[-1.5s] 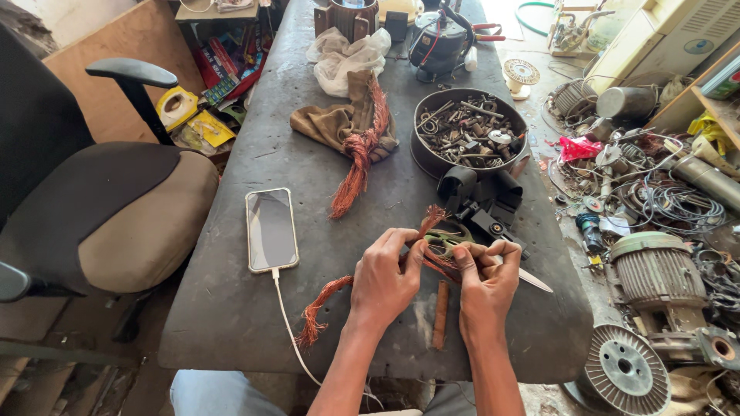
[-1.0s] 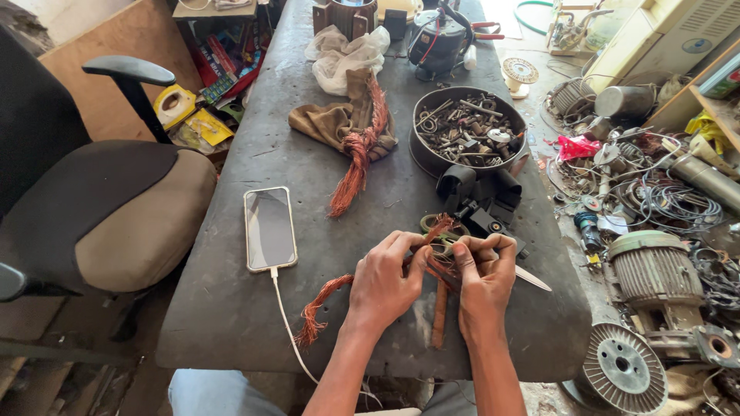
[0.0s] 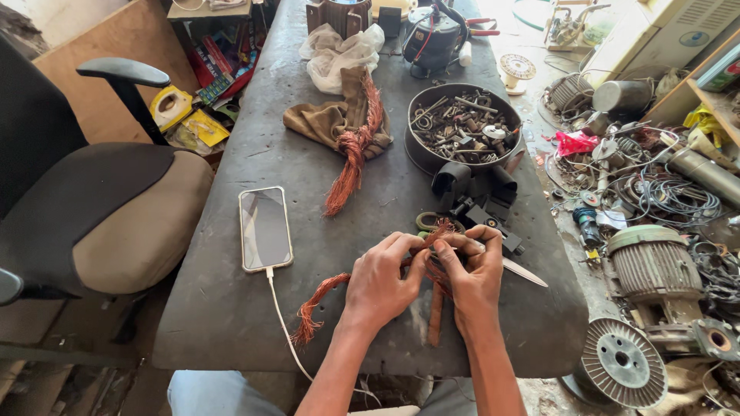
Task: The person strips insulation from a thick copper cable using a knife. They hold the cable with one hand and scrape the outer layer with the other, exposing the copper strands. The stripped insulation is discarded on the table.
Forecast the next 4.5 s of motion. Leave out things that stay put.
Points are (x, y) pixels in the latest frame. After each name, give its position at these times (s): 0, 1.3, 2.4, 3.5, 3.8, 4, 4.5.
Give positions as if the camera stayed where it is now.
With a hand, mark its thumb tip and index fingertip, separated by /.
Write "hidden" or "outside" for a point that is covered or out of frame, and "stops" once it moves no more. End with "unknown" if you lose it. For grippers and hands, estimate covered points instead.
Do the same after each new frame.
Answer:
left hand: (425, 253)/(423, 245) (423, 251)/(421, 244) (421, 243)/(413, 240) stops
right hand: (440, 244)/(465, 234) (442, 247)/(460, 250) (460, 249)/(492, 249) (447, 244)/(449, 242) (434, 246)/(442, 238) (434, 246)/(445, 236) (435, 244)/(446, 230)

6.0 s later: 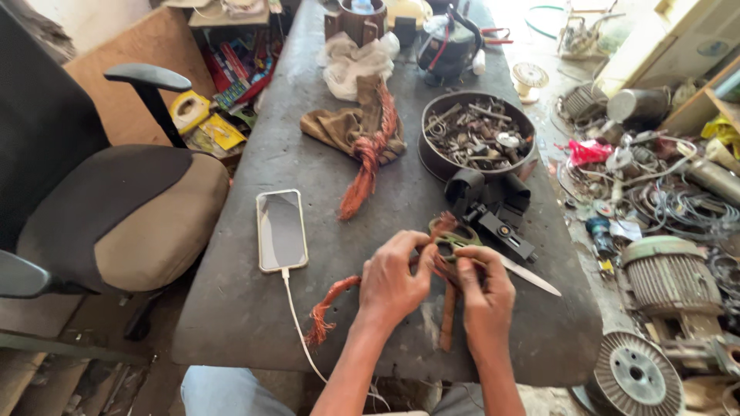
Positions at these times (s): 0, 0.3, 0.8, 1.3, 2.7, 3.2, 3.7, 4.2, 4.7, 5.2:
right hand: (461, 258)/(462, 252) (461, 236)/(471, 223) (464, 247)/(473, 243) (471, 251)/(484, 240) (465, 254)/(489, 237) (455, 248)/(467, 240) (458, 253)/(466, 238) (454, 260)/(460, 255) (448, 252)/(453, 242) (458, 252)/(464, 248)

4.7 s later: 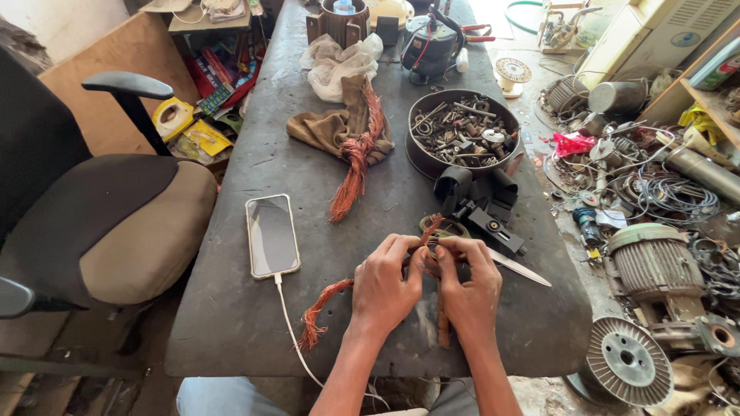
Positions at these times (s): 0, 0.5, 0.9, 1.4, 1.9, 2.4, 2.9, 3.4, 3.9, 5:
right hand: (439, 250)/(444, 240) (449, 250)/(455, 245) (449, 256)/(449, 254) (429, 266)/(431, 242) (431, 275)/(423, 266) (426, 244)/(432, 234) (440, 233)/(431, 238) (444, 239)/(440, 230) (445, 239)/(443, 234) (476, 243)/(479, 244)

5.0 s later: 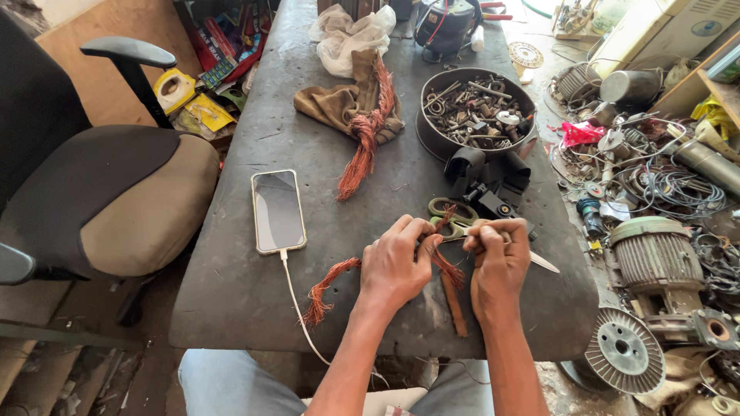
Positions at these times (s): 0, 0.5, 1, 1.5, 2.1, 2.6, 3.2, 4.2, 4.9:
right hand: (489, 228)/(492, 230) (448, 242)/(449, 235) (482, 268)/(483, 263) (452, 224)/(448, 224) (446, 229)/(470, 215) (459, 229)/(477, 213) (486, 247)/(502, 238) (458, 256)/(475, 238) (450, 224)/(459, 201)

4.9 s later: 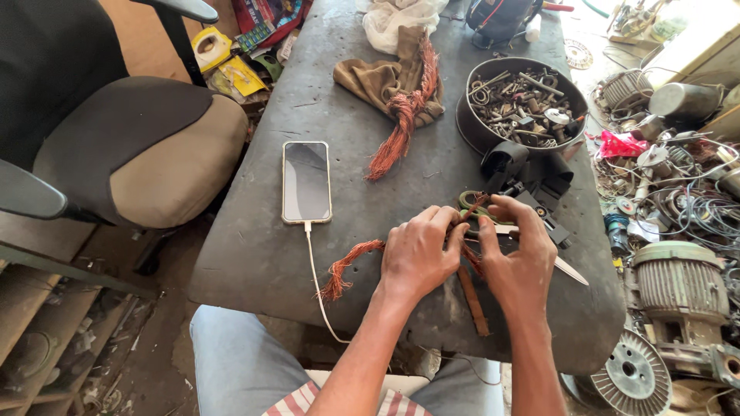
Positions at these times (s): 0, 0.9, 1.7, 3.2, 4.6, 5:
right hand: (484, 219)/(497, 196) (478, 275)/(485, 272) (490, 234)/(501, 206) (506, 231)/(511, 223) (502, 247)/(519, 252) (498, 250)/(510, 242)

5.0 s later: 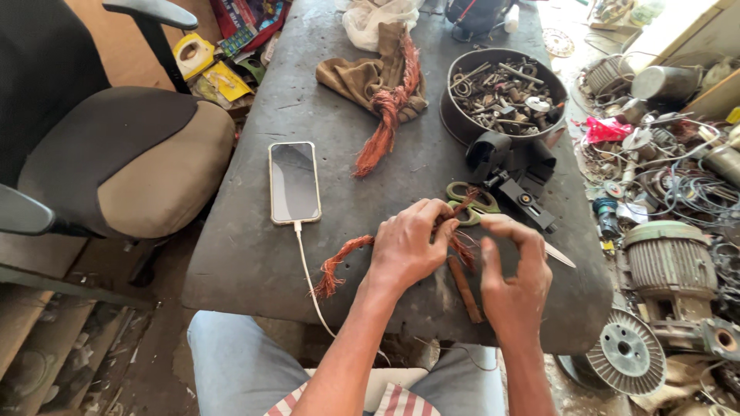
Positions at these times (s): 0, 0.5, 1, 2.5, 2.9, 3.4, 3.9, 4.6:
right hand: (485, 238)/(496, 230) (450, 207)/(461, 196) (456, 206)/(469, 194) (461, 213)/(488, 205) (475, 229)/(495, 219) (473, 231)/(484, 216) (476, 234)/(479, 238) (443, 245)/(455, 217)

